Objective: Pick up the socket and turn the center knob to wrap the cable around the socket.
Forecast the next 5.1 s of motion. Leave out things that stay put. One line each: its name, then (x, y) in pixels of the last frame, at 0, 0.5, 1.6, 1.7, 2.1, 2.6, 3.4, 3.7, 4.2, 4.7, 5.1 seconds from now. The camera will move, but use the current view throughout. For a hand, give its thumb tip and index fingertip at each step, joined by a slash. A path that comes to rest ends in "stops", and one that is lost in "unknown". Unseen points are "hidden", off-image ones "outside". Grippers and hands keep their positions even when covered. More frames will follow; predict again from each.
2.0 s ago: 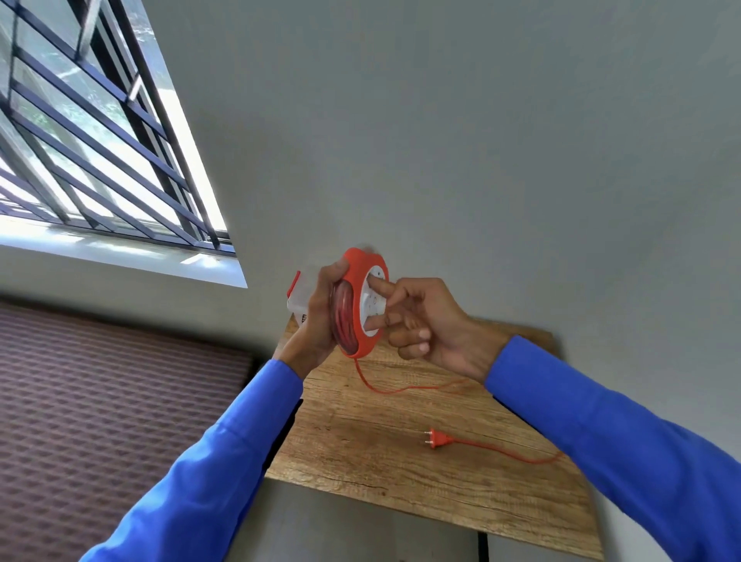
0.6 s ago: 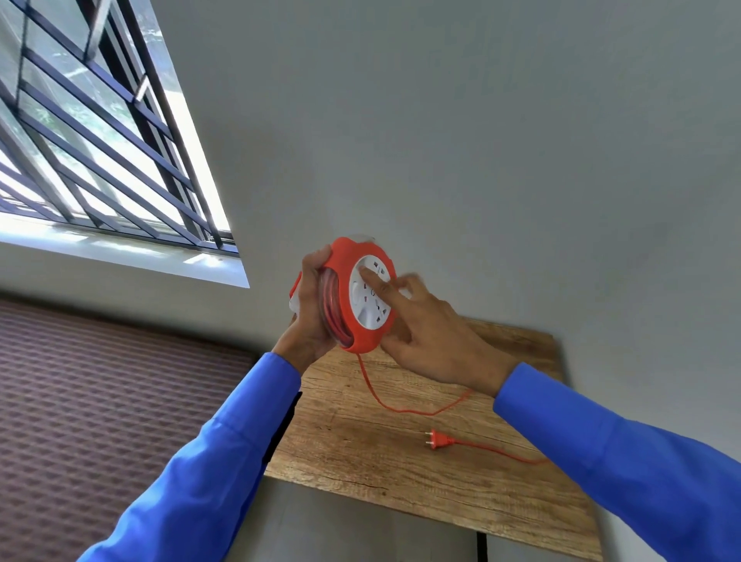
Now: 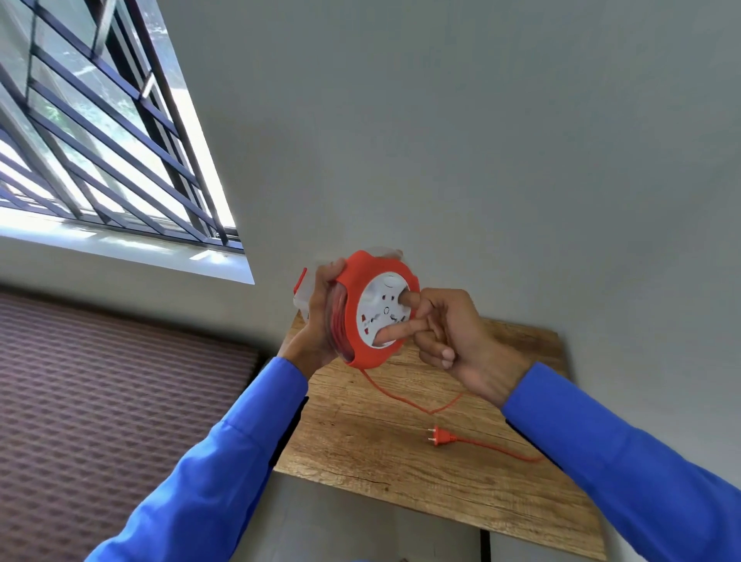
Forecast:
orange and white extension socket reel: (376, 309) (368, 308) (370, 302) (370, 301) (374, 306) (387, 317) (383, 298) (382, 296) (367, 296) (375, 301) (378, 303)
left hand: (360, 261)/(398, 274) (348, 258)/(385, 275) (352, 250)/(387, 262) (353, 250)/(386, 260) (354, 254)/(391, 272) (372, 259)/(416, 288) (365, 247)/(397, 263) (376, 252)/(397, 259) (361, 262)/(386, 268) (356, 250)/(396, 273) (353, 250)/(401, 272)
right hand: (416, 316)/(389, 306) (409, 342)/(391, 307) (391, 297)/(367, 289) (403, 311)/(377, 283) (411, 304)/(404, 288) (443, 312)/(394, 332) (384, 318)/(381, 273) (376, 290)/(390, 270) (402, 280)/(387, 300) (420, 317)/(379, 314) (414, 295)/(371, 311)

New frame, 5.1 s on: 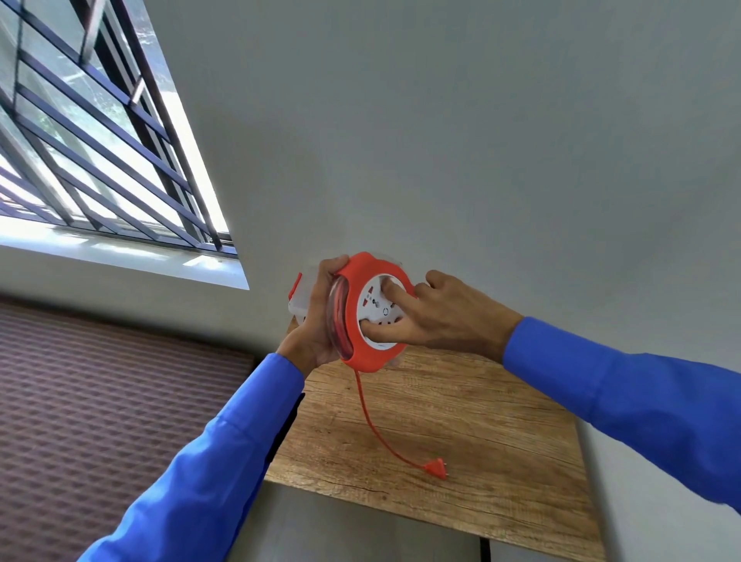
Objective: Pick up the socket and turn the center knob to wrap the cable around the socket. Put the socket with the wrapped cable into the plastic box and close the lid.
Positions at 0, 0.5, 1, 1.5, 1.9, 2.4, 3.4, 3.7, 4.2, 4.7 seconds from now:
orange and white extension socket reel: (373, 312) (377, 299) (382, 295) (370, 301) (377, 307) (376, 323) (354, 337) (359, 356) (408, 354) (438, 343)
left hand: (347, 257)/(396, 279) (359, 249)/(399, 262) (381, 259)/(398, 254) (358, 256)/(389, 266) (357, 254)/(407, 282) (364, 266)/(400, 296) (323, 298)/(349, 306) (319, 320)/(345, 324) (304, 355)/(316, 358) (296, 318)/(285, 317)
right hand: (409, 304)/(366, 320) (372, 311)/(383, 270) (397, 261)/(394, 306) (400, 299)/(412, 317) (424, 312)/(384, 323) (415, 307)/(374, 338) (381, 352)/(378, 367) (388, 366)/(390, 378) (430, 363)/(430, 378) (451, 349)/(456, 362)

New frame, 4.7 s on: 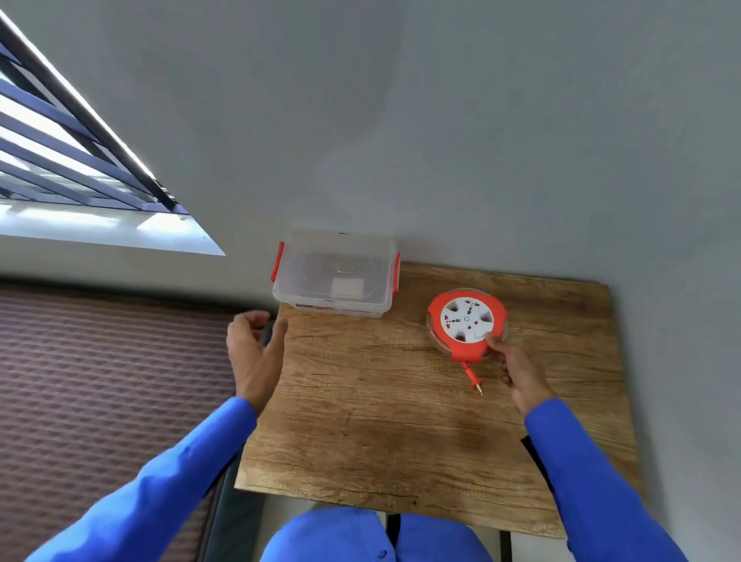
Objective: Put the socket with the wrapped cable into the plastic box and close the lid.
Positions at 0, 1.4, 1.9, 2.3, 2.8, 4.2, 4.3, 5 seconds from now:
orange and white extension socket reel: (467, 322) (449, 311) stops
left hand: (284, 321)/(270, 320) (274, 265)/(280, 273) (279, 264)/(284, 277) (261, 251)/(262, 253) (260, 231)/(291, 256) (320, 266)/(313, 241) (364, 299)/(365, 267) (381, 314)/(381, 277)
right hand: (485, 333)/(489, 342) (400, 260)/(400, 257) (398, 270)/(401, 260) (414, 276)/(409, 270) (403, 280)/(395, 271) (413, 277)/(404, 270) (413, 277)/(404, 271) (410, 296)/(400, 290)

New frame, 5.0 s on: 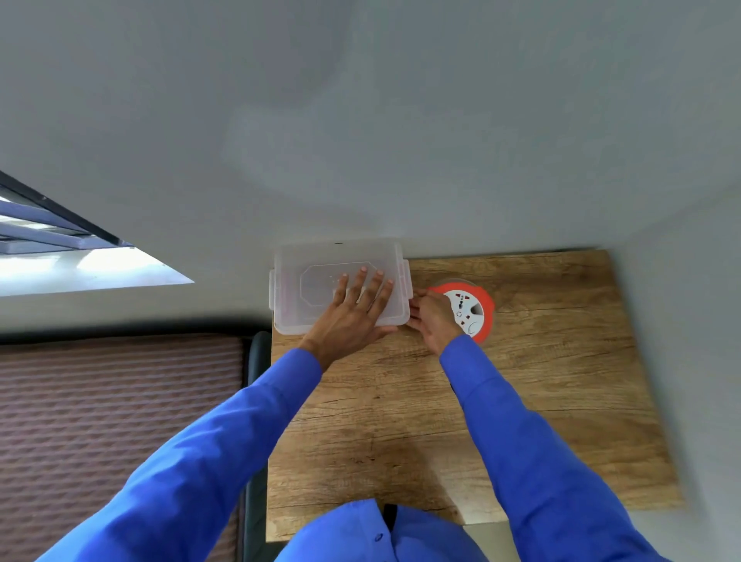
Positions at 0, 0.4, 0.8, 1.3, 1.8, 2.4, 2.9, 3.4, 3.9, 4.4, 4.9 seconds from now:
orange and white extension socket reel: (462, 313) (462, 313) (462, 313) (462, 313) (456, 315) (446, 289) (356, 299) (349, 310) (336, 309) (326, 292) (326, 292)
clear plastic box lid: (339, 285) (341, 282) (306, 267) (179, 291) (186, 434) (310, 453) (324, 434) (322, 443) stops
left hand: (390, 329)/(380, 286) (390, 320)/(386, 272) (327, 288)/(326, 244) (148, 297)/(155, 267) (99, 467)/(102, 436) (240, 476)/(245, 455) (259, 467)/(258, 478) (298, 355)/(292, 353) (303, 331)/(301, 326) (292, 324)/(295, 321) (280, 307)/(275, 307)
right hand: (414, 299)/(402, 294) (416, 294)/(407, 289) (430, 290)/(423, 280) (454, 318)/(490, 319) (456, 324)/(472, 323) (461, 284)/(476, 259) (354, 293)/(357, 259) (348, 293)/(346, 273) (342, 285)/(341, 273) (411, 269)/(420, 257) (403, 314)/(395, 301)

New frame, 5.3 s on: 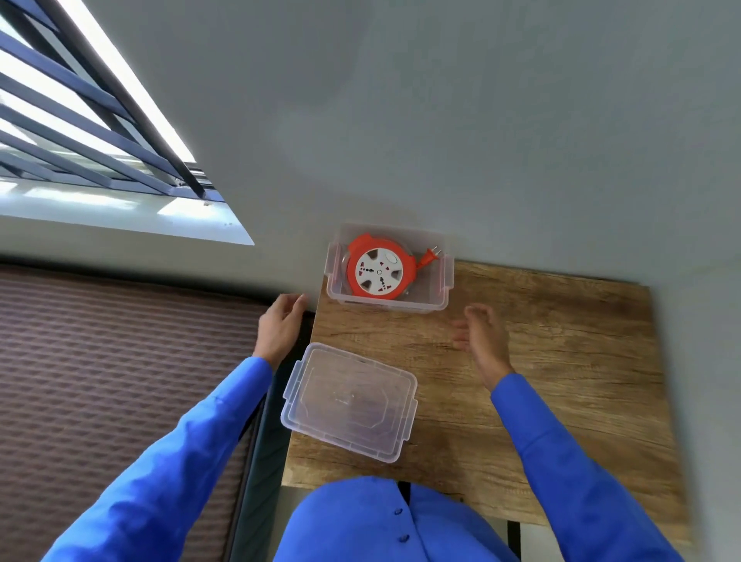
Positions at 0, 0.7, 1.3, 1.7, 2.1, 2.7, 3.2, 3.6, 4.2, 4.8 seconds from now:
clear plastic box lid: (350, 401) (356, 387) (385, 301) (392, 268) (390, 264) (389, 267) stops
left hand: (303, 297)/(304, 301) (296, 367)/(300, 350) (312, 291)/(315, 289) (332, 248)/(330, 252) (334, 248)/(328, 251) (326, 253)/(326, 255) (330, 240)/(330, 258) (327, 257)/(333, 262) (330, 252)/(340, 274) (329, 245)/(329, 260)
right hand: (468, 313)/(464, 310) (435, 382)/(426, 379) (453, 322)/(457, 317) (457, 278)/(453, 281) (445, 274)/(445, 279) (455, 277)/(450, 275) (451, 257)/(443, 264) (448, 267)/(441, 274) (447, 265)/(437, 281) (458, 256)/(454, 270)

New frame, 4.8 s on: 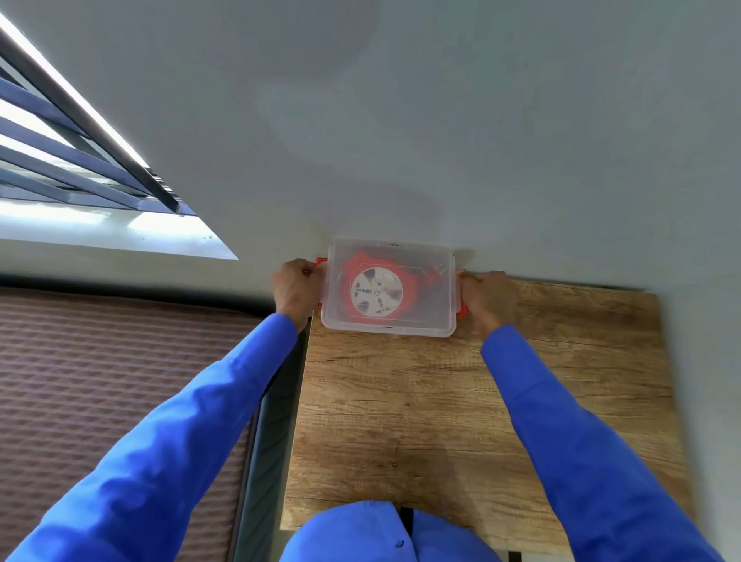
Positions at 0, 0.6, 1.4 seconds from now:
left hand: (322, 264)/(322, 280) (329, 279)/(330, 270) (360, 307)/(353, 283)
right hand: (463, 272)/(459, 288) (435, 292)/(451, 294) (490, 298)/(494, 284)

